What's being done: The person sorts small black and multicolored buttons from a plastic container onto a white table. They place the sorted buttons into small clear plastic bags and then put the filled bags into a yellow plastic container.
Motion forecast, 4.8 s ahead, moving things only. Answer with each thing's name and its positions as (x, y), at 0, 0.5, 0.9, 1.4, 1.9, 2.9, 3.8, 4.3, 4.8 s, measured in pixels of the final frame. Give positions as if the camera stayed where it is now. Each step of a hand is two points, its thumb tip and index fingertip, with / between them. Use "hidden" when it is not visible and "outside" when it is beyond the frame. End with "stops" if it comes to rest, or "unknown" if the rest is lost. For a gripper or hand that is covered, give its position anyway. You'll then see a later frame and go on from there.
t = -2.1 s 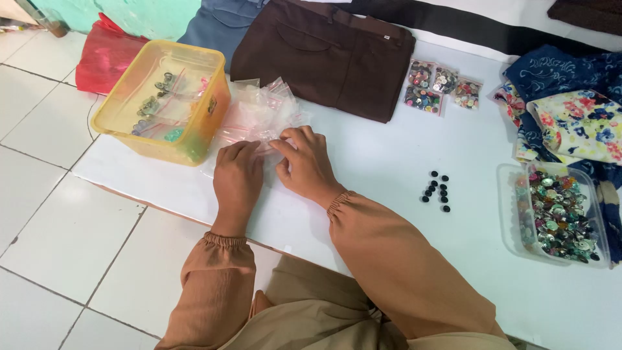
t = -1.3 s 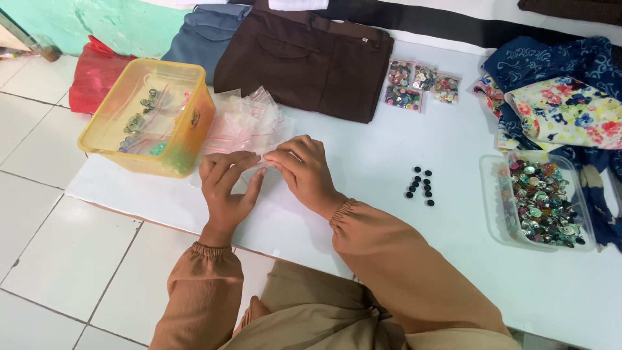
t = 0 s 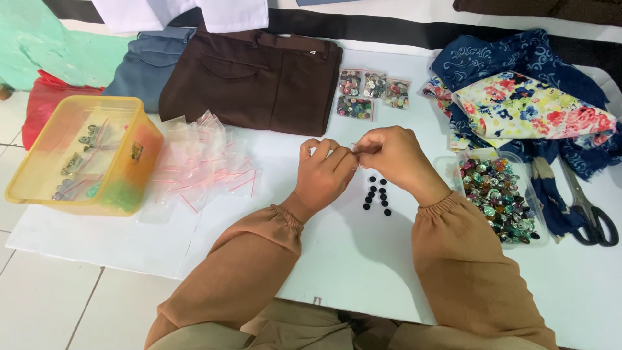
small clear zip bag: (354, 152) (358, 155) (347, 159) (341, 157) (341, 157) (343, 159) stops
small black button: (373, 189) (373, 189) (373, 189) (373, 189) (373, 189) (373, 189) (361, 142) hidden hidden
left hand: (355, 155)/(350, 167) (366, 168)/(358, 139) (363, 168)/(355, 142) (359, 163)/(347, 138) (358, 163)/(345, 135) (361, 166)/(348, 137) stops
right hand: (359, 158)/(357, 153) (370, 157)/(358, 151) (360, 162)/(354, 151) (381, 181)/(377, 178) (380, 179)/(371, 177) (382, 189)/(378, 184) (361, 148)/(363, 138) (387, 191)/(387, 191) (379, 198)/(370, 191)

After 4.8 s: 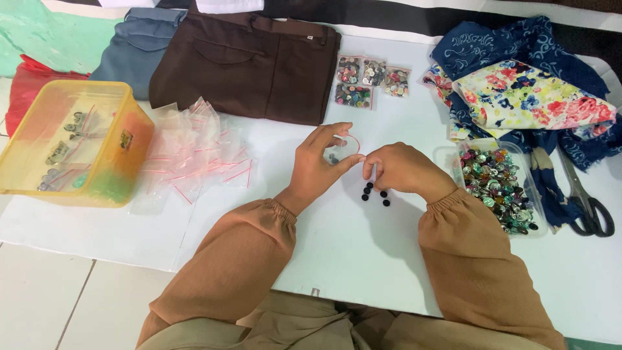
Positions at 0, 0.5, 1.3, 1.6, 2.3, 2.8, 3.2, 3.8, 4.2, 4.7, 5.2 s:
small clear zip bag: (342, 150) (343, 150) (345, 152) (345, 151) (346, 152) (345, 152) (344, 152) (344, 152) (345, 149) (338, 146) (253, 154)
small black button: (369, 185) (373, 148) hidden hidden hidden hidden hidden hidden hidden hidden hidden
small black button: (366, 191) (366, 191) (366, 191) (366, 191) (371, 134) hidden hidden hidden hidden hidden hidden
small black button: (364, 197) (364, 197) (364, 197) (364, 197) (364, 197) (364, 197) (364, 197) (369, 136) hidden hidden hidden
left hand: (360, 157)/(350, 125) (361, 158)/(351, 127) (364, 160)/(354, 127) (363, 160)/(355, 128) (363, 162)/(356, 129) (363, 161)/(355, 128) (362, 161)/(353, 128) (363, 162)/(356, 128) (363, 159)/(351, 124) (353, 166)/(345, 138) (259, 169)/(253, 161)
right hand: (378, 187)/(369, 181) (376, 157)/(374, 145) (387, 195)/(384, 190) (382, 195)/(371, 189) (368, 140)/(371, 129) (390, 202)/(387, 188) (371, 208)/(362, 192) (367, 142)/(369, 130) (367, 151)/(356, 143) (349, 141)/(350, 136) (255, 154)/(258, 122)

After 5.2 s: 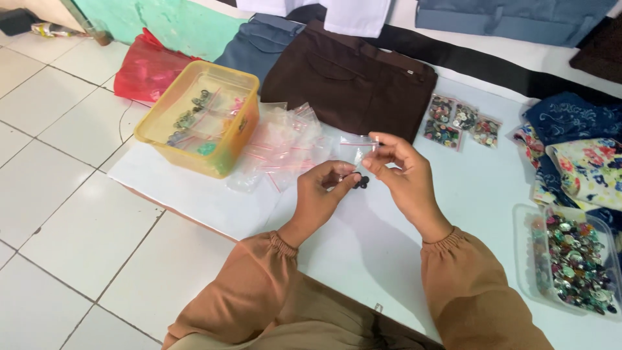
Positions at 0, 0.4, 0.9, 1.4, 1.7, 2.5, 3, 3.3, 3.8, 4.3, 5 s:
small clear zip bag: (358, 162) (268, 165) (182, 109) (180, 137) (187, 141) (181, 147) stops
left hand: (357, 177)/(352, 168) (275, 186)/(267, 165) (184, 128)/(167, 111) (161, 136)/(167, 139) (172, 139)/(179, 147) (266, 137)/(256, 133) (514, 268)/(502, 253) (565, 271)/(556, 281) (558, 287)/(564, 286) (566, 302)/(566, 296) (585, 300)/(578, 286)
right hand: (363, 162)/(373, 135) (275, 151)/(276, 142) (189, 100)/(190, 89) (188, 129)/(183, 135) (197, 141)/(192, 149) (372, 184)/(352, 187) (594, 277)/(584, 264) (621, 303)/(611, 289) (589, 302)/(588, 294) (599, 300)/(599, 292) (615, 291)/outside

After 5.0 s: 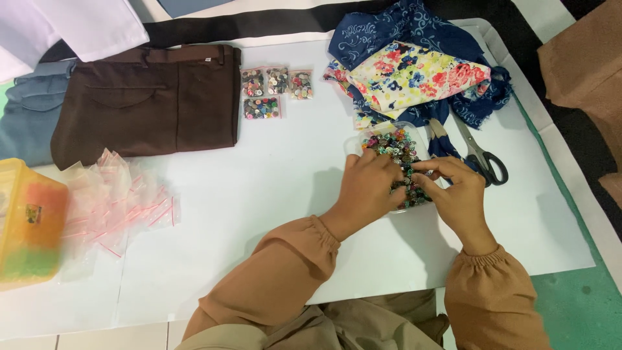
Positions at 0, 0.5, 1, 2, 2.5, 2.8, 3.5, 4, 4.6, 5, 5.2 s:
small black button: hidden hidden hidden hidden hidden hidden (320, 184) (298, 182) stops
left hand: (402, 192)/(395, 182) (284, 188)/(284, 181) (287, 186)/(290, 169) (379, 191)/(376, 184) (376, 186)/(375, 186) (385, 183)/(387, 178) (279, 194)/(281, 182) (285, 189)/(283, 174) (366, 159)/(364, 161) (370, 164)/(369, 162) (370, 160)/(371, 160)
right hand: (414, 174)/(415, 166) (299, 182)/(296, 180) (318, 177)/(313, 170) (399, 190)/(401, 183) (401, 182)/(406, 176) (402, 181)/(407, 176) (320, 187)/(319, 184) (305, 185)/(304, 178) (378, 163)/(377, 156) (379, 168)/(385, 162) (380, 168)/(389, 159)

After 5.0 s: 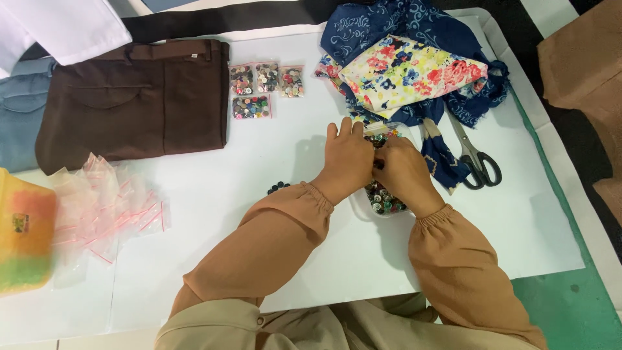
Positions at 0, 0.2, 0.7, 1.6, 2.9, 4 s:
left hand: (360, 166)/(360, 163) (361, 161)/(362, 161) (362, 162)/(358, 156) (267, 201)/(264, 199) (396, 173)/(396, 169) (274, 198)/(271, 192)
right hand: (370, 168)/(376, 162) (371, 168)/(381, 159) (377, 161)/(379, 155) (290, 195)/(288, 194) (415, 163)/(413, 158) (316, 194)/(316, 186)

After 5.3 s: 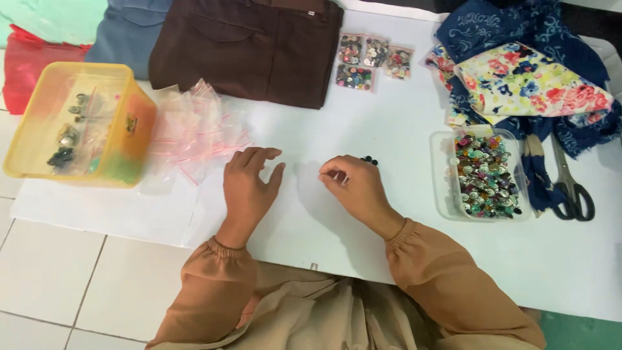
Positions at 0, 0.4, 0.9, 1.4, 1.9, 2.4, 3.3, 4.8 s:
small clear zip bag: hidden (188, 179) (162, 175) (211, 173) (327, 137) (347, 128) (341, 132) (343, 136)
left hand: (279, 165)/(278, 154) (178, 178)/(159, 161) (156, 186)/(156, 185) (194, 196)/(196, 197) (329, 142)/(328, 134) (341, 128)/(339, 132) (356, 138)/(350, 114) (358, 143)/(352, 115)
right hand: (323, 177)/(321, 174) (224, 180)/(218, 178) (182, 174)/(163, 163) (216, 172)/(205, 145) (336, 144)/(336, 138) (355, 125)/(353, 122) (375, 134)/(371, 127) (377, 160)/(369, 158)

